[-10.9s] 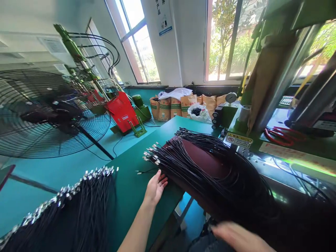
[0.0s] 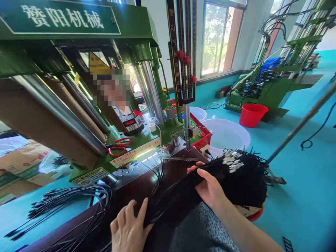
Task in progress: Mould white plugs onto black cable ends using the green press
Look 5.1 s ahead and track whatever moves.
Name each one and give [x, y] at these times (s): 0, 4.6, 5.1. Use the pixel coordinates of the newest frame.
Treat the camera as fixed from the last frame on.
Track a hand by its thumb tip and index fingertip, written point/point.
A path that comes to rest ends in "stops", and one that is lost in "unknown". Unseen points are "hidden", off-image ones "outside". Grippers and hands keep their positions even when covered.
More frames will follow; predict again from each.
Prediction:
large bundle of black cables with white plugs: [184, 188] [178, 181] [178, 181]
few black cables with moulded ends: [158, 175] [149, 165] [152, 163]
left hand: [140, 221]/[143, 203] [152, 159]/[151, 158] [151, 163]/[150, 161]

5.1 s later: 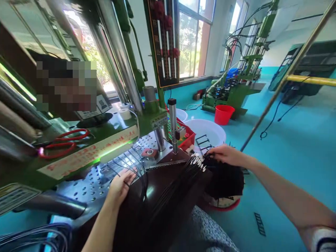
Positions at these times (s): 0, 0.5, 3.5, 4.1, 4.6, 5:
large bundle of black cables with white plugs: [173, 196] [173, 196] [173, 196] [161, 215] [163, 220] [174, 204]
long slotted metal jig bar: [165, 165] [165, 165] [133, 188] stops
left hand: [132, 172]/[131, 170] [131, 172]/[131, 169] [5, 237]/outside outside/[126, 248] outside/[138, 248] [169, 210]/[166, 200]
right hand: [211, 158]/[206, 159] [216, 171]/[215, 170] [158, 175]/[155, 175] [187, 182]/[181, 179] [193, 191]/[186, 191] [194, 192]/[190, 190]

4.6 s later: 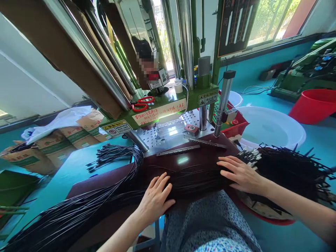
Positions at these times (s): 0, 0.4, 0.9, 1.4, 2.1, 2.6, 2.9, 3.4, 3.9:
large bundle of black cables with white plugs: [194, 181] [205, 177] [217, 178] [215, 169] [205, 172] [184, 181] stops
small bunch of black cables with white plugs: hidden hidden hidden [210, 165] [200, 137] [208, 153] [221, 167] [210, 182] [211, 187]
left hand: [173, 199]/[173, 188] [200, 179]/[199, 171] [209, 175]/[208, 175] [207, 177]/[203, 172] [195, 147]/[194, 151] [199, 169]/[195, 175] unknown
right hand: [227, 177]/[219, 173] [228, 179]/[224, 174] [231, 175]/[225, 174] [234, 168]/[226, 161] [230, 177]/[213, 164] [230, 150]/[215, 138] [209, 171]/[199, 175] [212, 156]/[197, 145] [206, 181]/[189, 168]

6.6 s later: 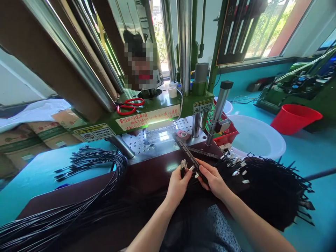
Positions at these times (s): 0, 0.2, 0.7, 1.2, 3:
small bunch of black cables with white plugs: hidden [185, 171] [165, 168] [177, 169] [164, 168]
long slotted metal jig bar: [189, 155] [190, 156] [191, 156] [184, 158] [183, 163]
right hand: [200, 165]/[193, 158] [199, 165]/[192, 158] [198, 165]/[193, 158] [194, 169]/[189, 161] [193, 169]/[187, 163]

